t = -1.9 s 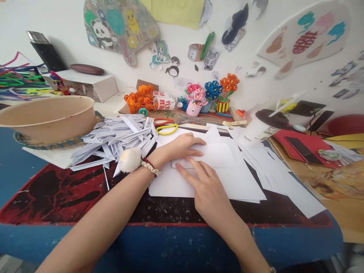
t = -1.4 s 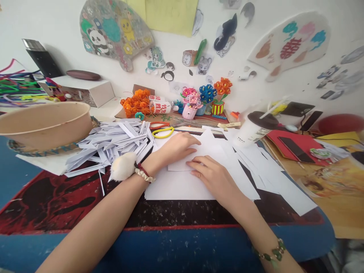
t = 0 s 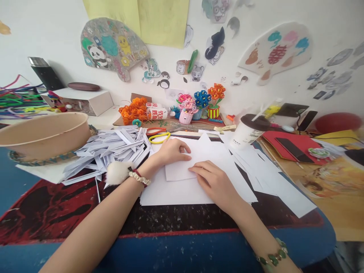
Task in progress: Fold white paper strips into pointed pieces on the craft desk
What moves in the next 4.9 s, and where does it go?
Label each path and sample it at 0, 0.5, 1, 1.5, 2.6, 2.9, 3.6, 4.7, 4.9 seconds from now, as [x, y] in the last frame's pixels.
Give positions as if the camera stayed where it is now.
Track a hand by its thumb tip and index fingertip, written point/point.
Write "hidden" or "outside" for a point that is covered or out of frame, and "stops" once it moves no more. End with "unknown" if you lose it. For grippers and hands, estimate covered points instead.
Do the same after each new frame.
right hand: [200, 173]/[188, 170] [182, 201]/[170, 184] [182, 204]/[163, 185] [182, 203]/[163, 187] [196, 196]/[179, 180] [199, 201]/[176, 180] [208, 199]/[188, 179] [204, 198]/[182, 180] [204, 197]/[183, 181]

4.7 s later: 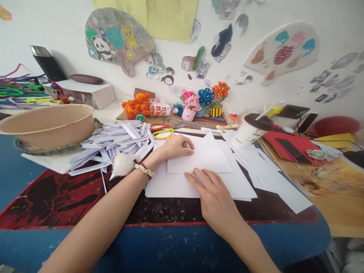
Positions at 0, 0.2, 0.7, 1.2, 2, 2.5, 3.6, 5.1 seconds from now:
right hand: [206, 192]/[186, 174] [207, 191]/[186, 175] [207, 194]/[187, 177] [206, 193]/[187, 174] [215, 186]/[196, 174] [228, 181]/[210, 169] [197, 189]/[176, 176] [195, 193]/[174, 177]

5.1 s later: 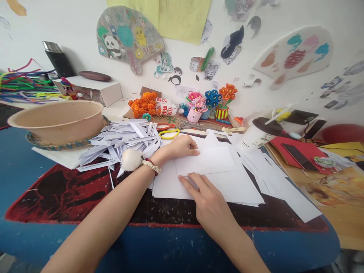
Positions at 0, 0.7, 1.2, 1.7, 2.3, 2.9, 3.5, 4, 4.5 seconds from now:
white paper sheet: [207, 158] [206, 157] [208, 156] [204, 155] [208, 156] [208, 156] [207, 157] [205, 157] [197, 156]
left hand: [198, 154]/[196, 155] [198, 153]/[195, 155] [198, 155]/[196, 150] [195, 176]/[189, 177] [195, 175]/[192, 178] [194, 177]/[188, 178] [187, 177]/[180, 178] [176, 176]/[169, 176] [174, 177]/[183, 173]
right hand: [203, 194]/[180, 177] [202, 194]/[180, 176] [201, 189]/[184, 172] [213, 183]/[198, 169] [212, 182]/[198, 170] unknown

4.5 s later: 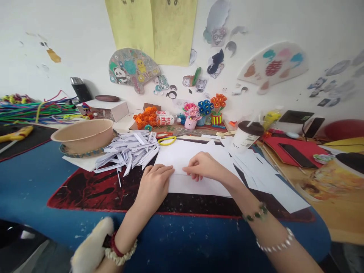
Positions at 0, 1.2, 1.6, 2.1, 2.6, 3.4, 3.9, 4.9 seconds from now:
white paper sheet: [188, 157] [183, 158] [185, 159] [188, 159] [190, 159] [193, 160] [196, 159] [201, 157]
left hand: [169, 175]/[177, 172] [168, 175]/[176, 172] [168, 175]/[176, 172] [168, 175]/[176, 172] [167, 174]/[176, 172] [168, 174]/[176, 171] [168, 173]/[175, 171] [204, 179]/[197, 178]
right hand: [184, 170]/[188, 175] [182, 178]/[189, 180] [186, 179]/[193, 180] [194, 179]/[202, 179] [204, 179]/[212, 179] [223, 178]/[232, 180] [230, 179]/[238, 182] [207, 162]/[209, 170]

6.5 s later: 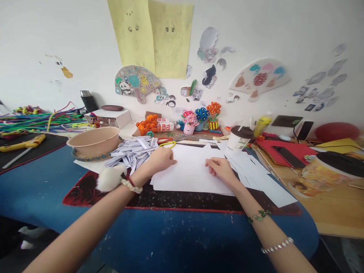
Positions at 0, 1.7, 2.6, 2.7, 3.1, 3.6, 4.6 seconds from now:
white paper sheet: [191, 159] [203, 153] [197, 156] [197, 156] [203, 163] [206, 160] [208, 163]
right hand: [206, 159]/[207, 168] [239, 141]/[211, 145] [205, 153]/[204, 156] [206, 153]/[204, 155] [206, 151]/[204, 153] [211, 151]/[207, 151] [211, 151]/[210, 150]

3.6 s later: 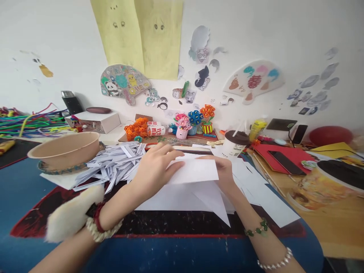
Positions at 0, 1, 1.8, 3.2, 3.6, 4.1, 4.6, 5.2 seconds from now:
white paper sheet: [196, 174] [198, 178] [192, 163] [185, 172] [184, 172] [189, 169] [190, 156] [191, 160]
left hand: [182, 163]/[183, 158] [191, 165]/[188, 169] [166, 177]/[179, 171] [170, 192]/[172, 188] [170, 191]/[168, 192] [179, 183]/[178, 187] [184, 148]/[183, 152] [188, 154]/[188, 156]
right hand: [203, 163]/[198, 163] [202, 164]/[201, 162] [219, 178]/[210, 179] [187, 198]/[180, 187] [216, 189]/[210, 189] [200, 184]/[197, 182] [197, 149]/[197, 151] [194, 156]/[192, 157]

